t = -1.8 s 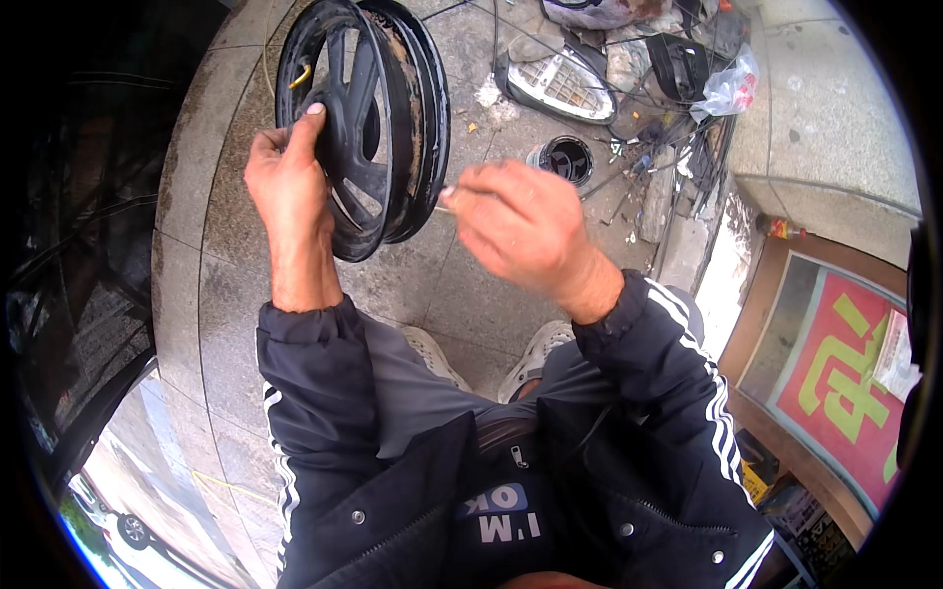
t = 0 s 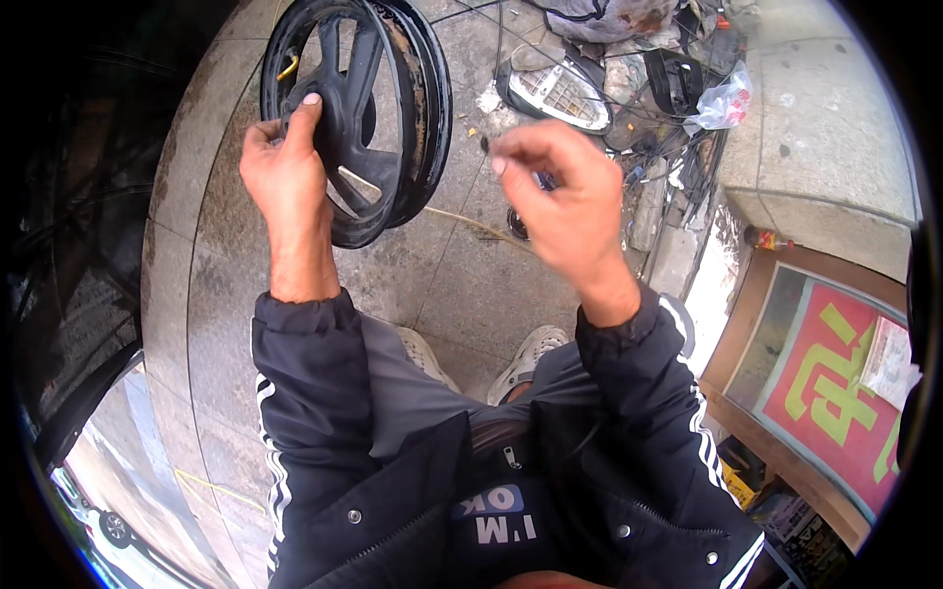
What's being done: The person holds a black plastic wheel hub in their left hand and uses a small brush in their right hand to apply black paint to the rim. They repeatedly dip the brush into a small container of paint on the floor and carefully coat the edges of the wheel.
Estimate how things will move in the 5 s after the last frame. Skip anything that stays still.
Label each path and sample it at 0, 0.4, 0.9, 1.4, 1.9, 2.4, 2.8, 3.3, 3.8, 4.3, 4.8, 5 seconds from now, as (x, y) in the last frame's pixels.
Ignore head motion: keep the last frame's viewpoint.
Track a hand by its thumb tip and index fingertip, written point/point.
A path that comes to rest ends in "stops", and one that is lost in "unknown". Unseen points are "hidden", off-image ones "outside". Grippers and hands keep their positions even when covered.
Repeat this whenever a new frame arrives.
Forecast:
black spoked wheel hub: (354, 118) (356, 115) (359, 114) (359, 111) (371, 108) (371, 112) (325, 116) (343, 112) (359, 116) (336, 107) (329, 112) (338, 113)
small paint brush: (488, 146) (450, 138) (440, 186) (463, 112) (471, 70) (483, 113) (566, 145) (689, 164) (695, 142) (636, 161) (616, 188) (605, 202)
left hand: (313, 99)/(297, 125) (314, 99)/(302, 124) (316, 93)/(305, 122) (317, 93)/(308, 120) (324, 89)/(315, 116) (326, 94)/(320, 120) (333, 134)/(336, 97) (316, 113)/(342, 82) (339, 112)/(361, 86) (301, 111)/(326, 85) (286, 110)/(320, 76) (313, 109)/(331, 77)
right hand: (496, 166)/(495, 148) (473, 155)/(466, 139) (467, 200)/(462, 189) (477, 135)/(482, 117) (488, 100)/(485, 86) (500, 111)/(502, 99) (589, 140)/(605, 130) (701, 160)/(700, 161) (709, 148)/(712, 131) (660, 162)/(663, 129) (635, 184)/(604, 153) (622, 201)/(610, 169)

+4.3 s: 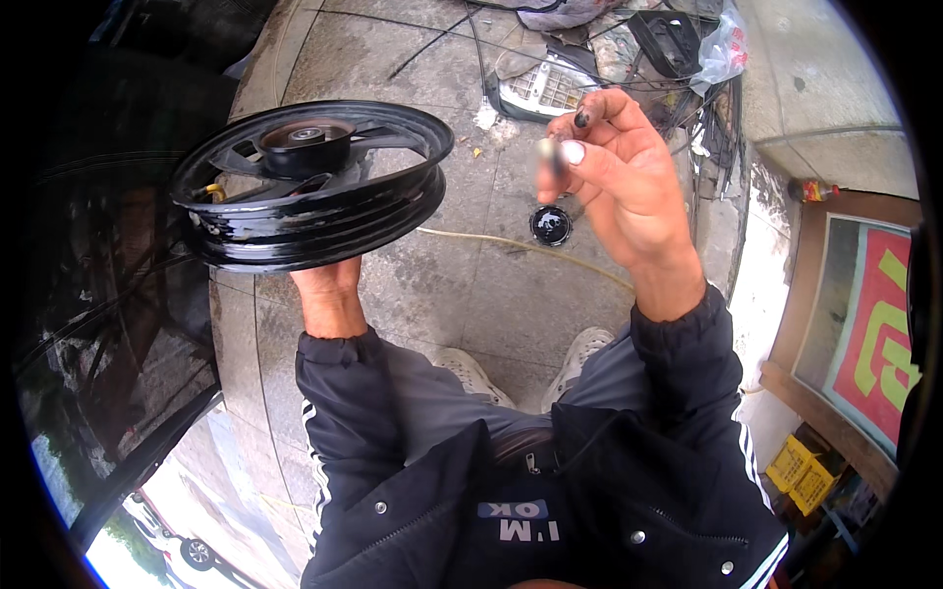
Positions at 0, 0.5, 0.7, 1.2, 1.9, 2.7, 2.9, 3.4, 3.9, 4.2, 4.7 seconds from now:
small paint brush: (551, 158) (519, 198) (499, 219) (454, 208) (454, 213) (467, 212) (454, 226) (471, 202) (455, 213) (577, 138) (714, 118)
left hand: (280, 198)/(301, 165) (267, 201)/(291, 161) (284, 196)/(296, 162) (296, 205)/(303, 169) (286, 211)/(295, 160) (299, 205)/(301, 174) (299, 205)/(306, 174) (302, 210)/(313, 180) (291, 199)/(297, 175) (306, 209)/(305, 184) (321, 201)/(297, 178)
right hand: (574, 149)/(576, 110) (537, 188)/(500, 166) (513, 213)/(500, 183) (467, 213)/(477, 208) (456, 206)/(465, 213) (464, 210)/(473, 218) (459, 216)/(468, 224) (470, 200)/(477, 207) (469, 191)/(476, 196) (582, 124)/(584, 129) (699, 131)/(719, 119)

